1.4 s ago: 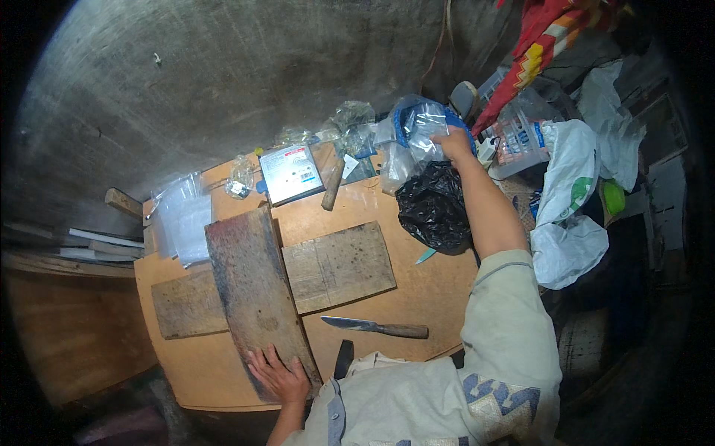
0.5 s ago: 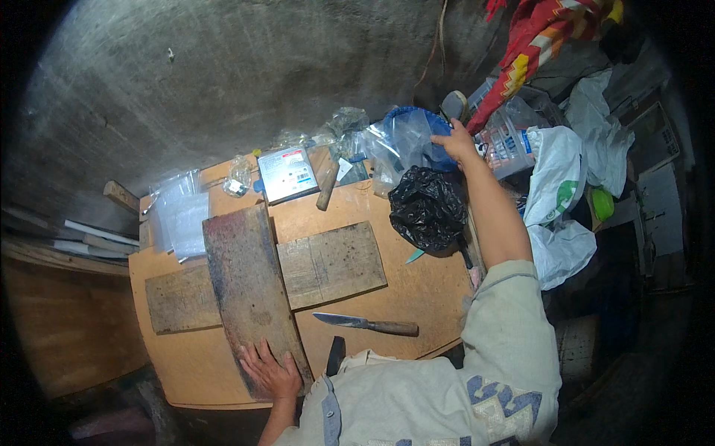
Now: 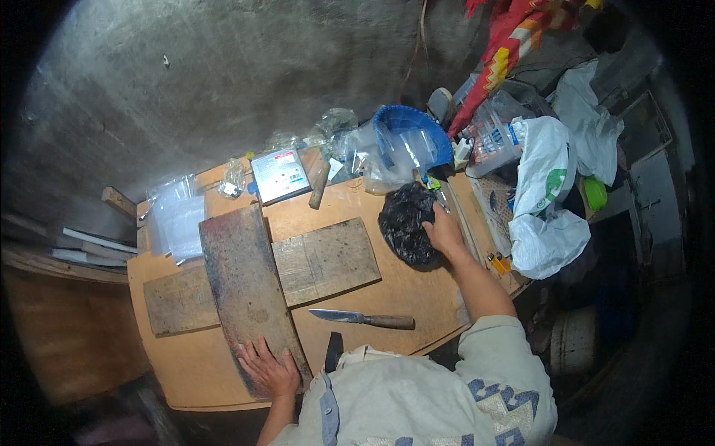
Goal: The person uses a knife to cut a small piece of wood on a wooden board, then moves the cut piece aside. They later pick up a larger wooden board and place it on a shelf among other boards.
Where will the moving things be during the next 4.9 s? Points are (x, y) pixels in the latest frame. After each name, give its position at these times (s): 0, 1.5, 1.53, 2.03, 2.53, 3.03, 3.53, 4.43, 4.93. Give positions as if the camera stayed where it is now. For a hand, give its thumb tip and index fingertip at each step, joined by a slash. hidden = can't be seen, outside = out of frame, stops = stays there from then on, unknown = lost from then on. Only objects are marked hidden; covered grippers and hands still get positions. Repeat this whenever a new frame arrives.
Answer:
black plastic bag: (410, 223) (417, 140) stops
small green knife: hidden (414, 242) (416, 243) (412, 240) (401, 211) (397, 221) (360, 184) (338, 161) (338, 161)
blue utility cutter: hidden (403, 218) (403, 218) (403, 218) (403, 218) (393, 234) (349, 185) (341, 168) (341, 168)
right hand: (423, 224)/(432, 206) (432, 236)/(427, 219) (431, 238)/(426, 221) (427, 244)/(427, 233) (410, 226)/(416, 214) (409, 235)/(412, 225) (358, 197)/(363, 182) (316, 209)/(317, 192) (350, 213)/(344, 199)

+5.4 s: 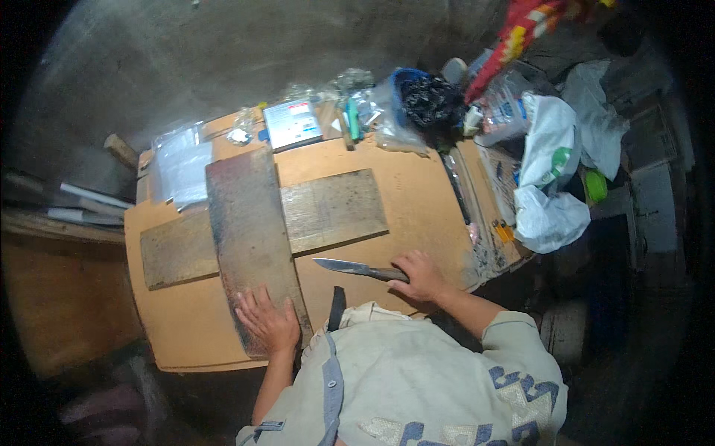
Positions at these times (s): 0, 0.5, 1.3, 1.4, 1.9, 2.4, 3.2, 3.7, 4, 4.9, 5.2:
pointed wooden-handled knife: (366, 270) (373, 259) (316, 322) (316, 325) (319, 329) (322, 329) (317, 328) (320, 330) stops
left hand: (285, 302)/(259, 286) (281, 299)/(257, 283) (276, 317)/(273, 292) (275, 321)/(271, 296) (260, 324)/(262, 297) (256, 326)/(264, 299) (285, 318)/(286, 301) (289, 319)/(292, 304) (294, 318)/(292, 305) (284, 325)/(294, 307) (280, 326)/(293, 307)
right hand: (394, 280)/(395, 261) (392, 281)/(397, 267) (343, 317)/(326, 327) (344, 320)/(328, 330) (345, 320)/(329, 333) (345, 318)/(331, 336) (317, 326)/(325, 336) stops

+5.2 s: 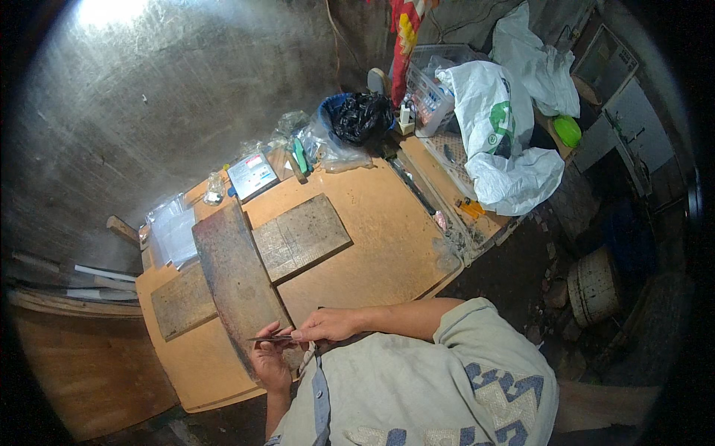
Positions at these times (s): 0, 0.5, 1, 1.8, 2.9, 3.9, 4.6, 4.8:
pointed wooden-handled knife: (290, 338) (292, 336) (300, 319) (324, 159) (317, 164) stops
wide red-stained wooden board: (239, 285) (239, 285) (239, 285) (239, 285) (239, 285) (256, 298) (272, 293) (267, 289)
left hand: (262, 340)/(275, 325) (264, 336)/(275, 324) (247, 331)/(265, 328) (276, 325)/(243, 323) (276, 319)/(243, 318) (235, 357)/(211, 350) (256, 355)/(222, 340) (244, 348)/(216, 334)
right hand: (293, 336)/(314, 350) (293, 333)/(312, 350) (325, 323)/(322, 320) (332, 175)/(331, 156) (297, 278)/(296, 269) (283, 296)/(284, 287) (294, 298)/(294, 297) (282, 299)/(283, 300)

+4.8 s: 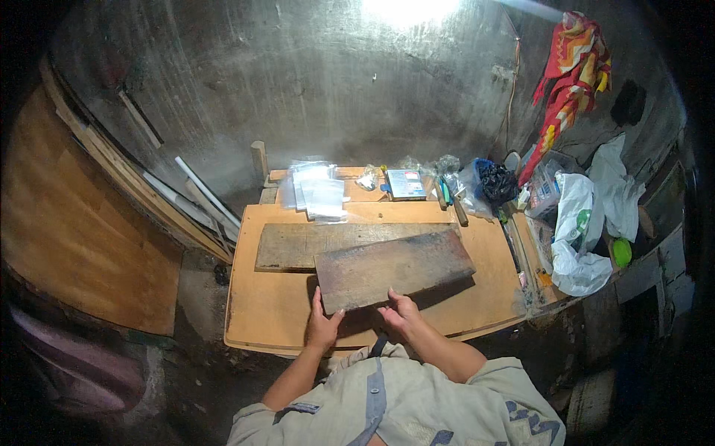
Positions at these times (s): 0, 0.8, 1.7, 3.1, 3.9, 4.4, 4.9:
wide red-stained wooden board: (394, 270) (376, 251) (372, 254) (373, 298) (375, 306) stops
long narrow wooden plank: (352, 237) (352, 237) (352, 237) (282, 279) (271, 288) stops
left hand: (342, 310)/(318, 287) (324, 293)/(297, 275) (331, 296)/(305, 277) (316, 319)/(292, 300) (339, 312)/(322, 285) (335, 316)/(319, 288) (336, 317)/(318, 289)
right hand: (390, 287)/(385, 290) (363, 273)/(358, 280) (380, 232)/(394, 228) (376, 284)/(391, 271) (438, 242)/(456, 232) (431, 244)/(442, 229) (425, 232)/(427, 228)

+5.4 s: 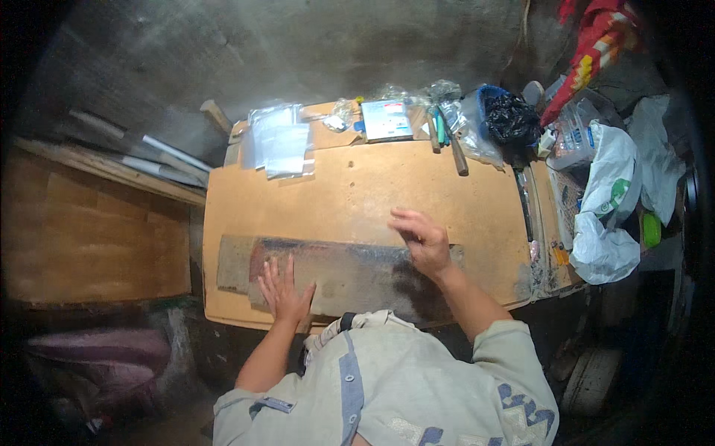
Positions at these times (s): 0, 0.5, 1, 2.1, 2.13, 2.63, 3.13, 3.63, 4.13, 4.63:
small clear plastic sleeve: (394, 226) (284, 354) (245, 365) (343, 345) (344, 335) (444, 248) (434, 142) (418, 124) hidden hidden
left hand: (310, 286)/(288, 257) (307, 308)/(329, 313) (282, 316)/(293, 324) (297, 306)/(300, 308) (294, 301)/(297, 304) (333, 268)/(318, 243) (338, 270)/(321, 244) (338, 274)/(321, 247) (341, 268)/(324, 243) (329, 267)/(306, 247)
right hand: (400, 229)/(393, 222) (368, 310)/(354, 309) (344, 319)/(335, 297) (356, 302)/(353, 298) (362, 296)/(360, 291) (439, 235)/(439, 234) (433, 166)/(434, 164) (419, 158)/(419, 156) (382, 250)/(395, 243) (380, 254)/(403, 236)

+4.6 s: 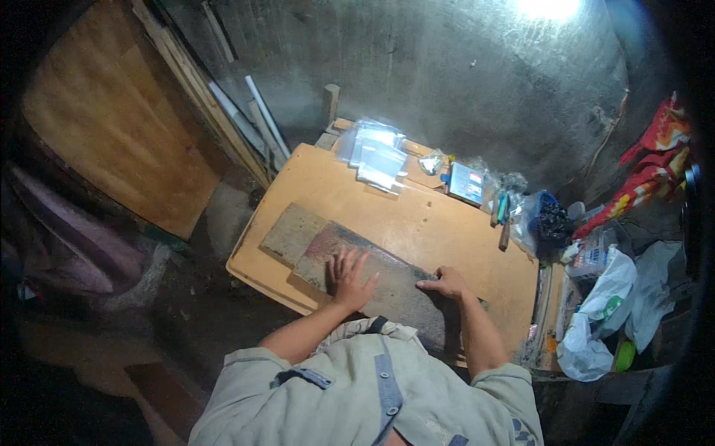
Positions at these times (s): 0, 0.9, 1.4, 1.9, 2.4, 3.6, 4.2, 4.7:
wide red-stained wooden board: (378, 287) (390, 296) (378, 295) (376, 304) (383, 305) (391, 307) stops
long narrow wooden plank: (292, 234) (287, 235) (379, 283) (374, 297) (375, 296) (369, 293) (361, 299) (381, 300)
left hand: (377, 276)/(366, 251) (346, 293)/(326, 250) (328, 288)/(327, 247) (317, 289)/(321, 272) (324, 291)/(325, 269) (349, 306)/(355, 280) (373, 315)/(378, 286) (385, 314)/(387, 291)
right hand: (420, 284)/(438, 279) (420, 311)/(440, 293) (417, 320)/(436, 299) (412, 331)/(427, 313) (413, 325)/(423, 305) (433, 331)/(444, 317) (437, 332)/(447, 315) (447, 335)/(456, 315)

